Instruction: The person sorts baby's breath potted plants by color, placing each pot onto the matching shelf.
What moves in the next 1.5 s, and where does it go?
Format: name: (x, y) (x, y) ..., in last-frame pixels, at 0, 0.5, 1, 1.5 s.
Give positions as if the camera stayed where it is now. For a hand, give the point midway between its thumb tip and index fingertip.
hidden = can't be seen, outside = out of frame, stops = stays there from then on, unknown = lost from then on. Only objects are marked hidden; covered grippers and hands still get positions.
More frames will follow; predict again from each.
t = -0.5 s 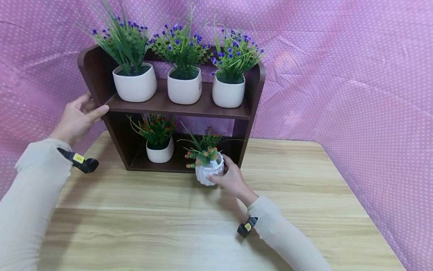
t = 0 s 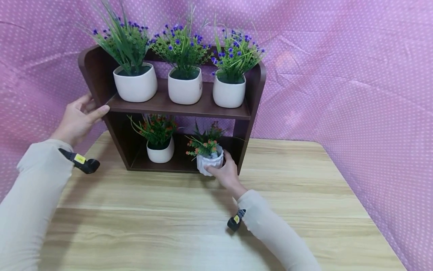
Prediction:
orange-flowered plant in textured white pot: (209, 156) (207, 152) (209, 148) (209, 146)
right hand: (211, 157) (208, 153) (209, 149) (209, 147)

